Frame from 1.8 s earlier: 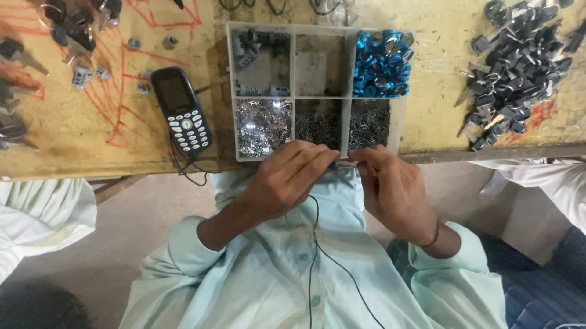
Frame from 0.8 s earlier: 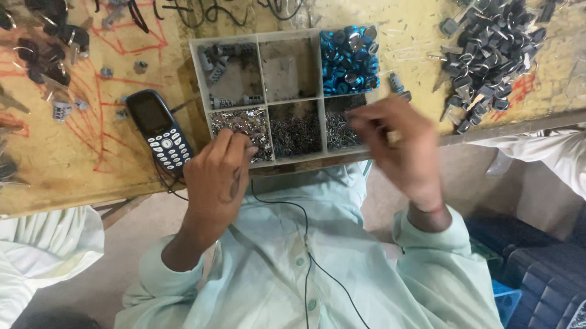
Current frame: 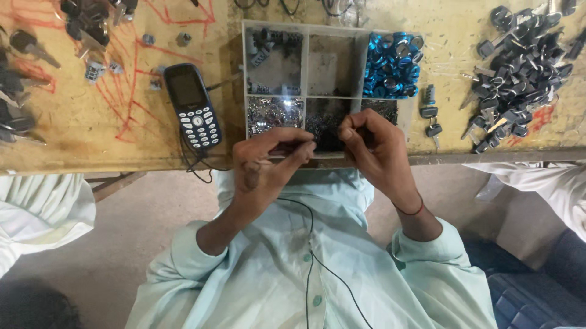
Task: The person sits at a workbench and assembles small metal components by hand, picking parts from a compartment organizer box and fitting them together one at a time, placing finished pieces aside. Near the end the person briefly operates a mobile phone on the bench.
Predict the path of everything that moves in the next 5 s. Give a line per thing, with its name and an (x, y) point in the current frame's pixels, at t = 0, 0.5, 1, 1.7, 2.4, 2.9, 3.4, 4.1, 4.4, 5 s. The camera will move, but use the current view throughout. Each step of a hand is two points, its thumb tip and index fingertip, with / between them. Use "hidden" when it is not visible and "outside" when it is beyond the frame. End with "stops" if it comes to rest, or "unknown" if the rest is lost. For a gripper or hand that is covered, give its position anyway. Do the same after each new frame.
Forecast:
tiny metal lock shutter piece: hidden (332, 138) (332, 143) (332, 149) (338, 149) (336, 141) (342, 161) (339, 166) (336, 162) (343, 156)
left hand: (310, 146)/(308, 136) (326, 149)/(324, 125) (329, 145)/(336, 134) (321, 151)/(327, 141) (324, 149)/(328, 139) (326, 144)/(331, 134) (331, 161)/(339, 150) (327, 165)/(336, 156) (329, 165)/(329, 154) (329, 154)/(332, 149)
right hand: (345, 129)/(347, 135) (346, 140)/(346, 139) (348, 142)/(342, 145) (348, 139)/(347, 137) (340, 157)/(339, 145) (347, 139)/(350, 134) (345, 166)/(343, 162) (344, 168)/(341, 163) (344, 166)/(351, 151) (380, 125)/(382, 121)

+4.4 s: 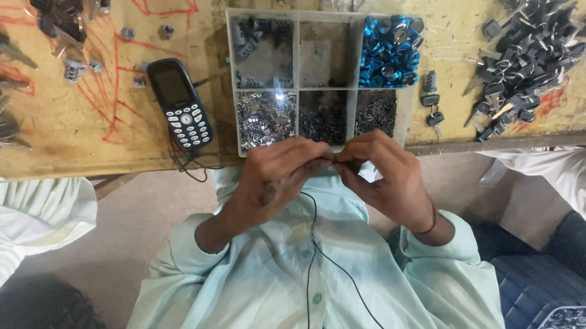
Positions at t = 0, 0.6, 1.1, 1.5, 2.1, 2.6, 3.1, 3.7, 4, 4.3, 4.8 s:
grey lock cylinder: hidden hidden hidden hidden hidden hidden hidden (326, 146) (331, 158) (334, 166) (323, 151)
tiny metal lock shutter piece: (333, 161) (341, 154) (347, 148) (344, 156) (323, 162) (293, 155) (304, 158) hidden hidden hidden hidden
left hand: (325, 164)/(326, 152) (325, 151)/(329, 146) (338, 147)/(339, 141) (331, 159)/(337, 152) (317, 170)/(324, 163) (284, 157)/(291, 151) (298, 163)/(303, 155) (313, 157)/(313, 153) (322, 161)/(316, 160) (329, 170)/(322, 170) (322, 156)/(322, 142)
right hand: (342, 165)/(349, 149) (380, 118)/(382, 114) (356, 149)/(361, 139) (349, 162)/(352, 154) (331, 164)/(331, 159) (241, 50)/(221, 39) (256, 58)/(248, 48) (329, 150)/(322, 136) (350, 156)/(336, 149) (349, 163)/(341, 156) (370, 71)/(370, 61)

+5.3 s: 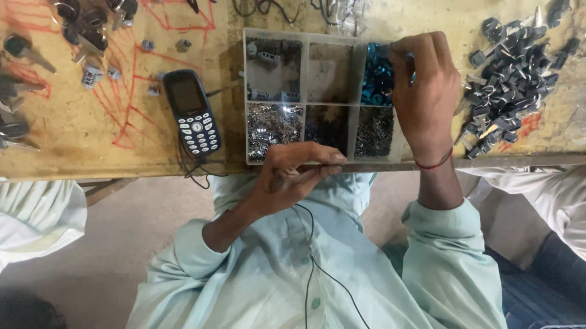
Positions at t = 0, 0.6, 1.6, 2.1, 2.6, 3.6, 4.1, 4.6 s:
grey lock cylinder with blue cap: (426, 102) (426, 102) (426, 102) (418, 144) (345, 147) hidden hidden hidden
pair of black-headed keys on a ring: (428, 127) (428, 127) (428, 127) (429, 156) (348, 171) hidden hidden hidden
grey lock cylinder: (331, 164) (345, 152) (349, 190) (359, 182) hidden hidden hidden hidden
shiny blue lock cap: (411, 62) (355, 150) (354, 190) (368, 183) hidden hidden hidden hidden
left hand: (332, 167)/(338, 160) (331, 168)/(343, 160) (353, 201)/(368, 182) (359, 186)/(367, 171) (342, 186)/(341, 172) (286, 156)/(284, 142) (289, 149)/(287, 141) (304, 149)/(302, 141)
right hand: (392, 55)/(395, 55) (357, 160)/(361, 140) (362, 194)/(361, 160) (425, 160)/(440, 152) (340, 208)/(360, 173) (335, 149)/(337, 142) (331, 149)/(334, 143) (326, 146)/(330, 139)

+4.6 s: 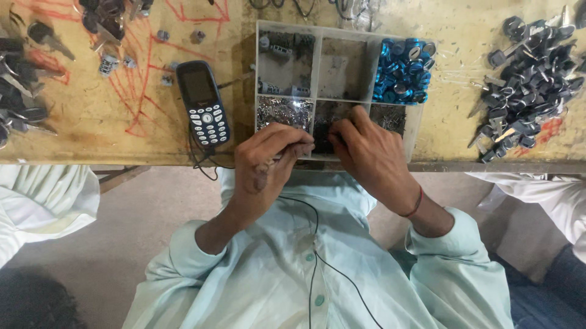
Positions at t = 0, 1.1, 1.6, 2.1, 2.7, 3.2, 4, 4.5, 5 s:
left hand: (308, 143)/(307, 134) (341, 162)/(353, 145) (336, 167)/(338, 158) (341, 164)/(342, 157) (344, 173)/(349, 164) (336, 183)/(341, 172) (337, 183)/(338, 173) (186, 144)/(197, 120) (201, 154)/(221, 128)
right hand: (332, 142)/(336, 134) (356, 161)/(357, 152) (364, 153)/(369, 143) (380, 144)/(384, 137) (357, 177)/(362, 170) (349, 181)/(352, 173) (359, 178)/(361, 169) (371, 137)/(377, 132) (366, 140)/(372, 137)

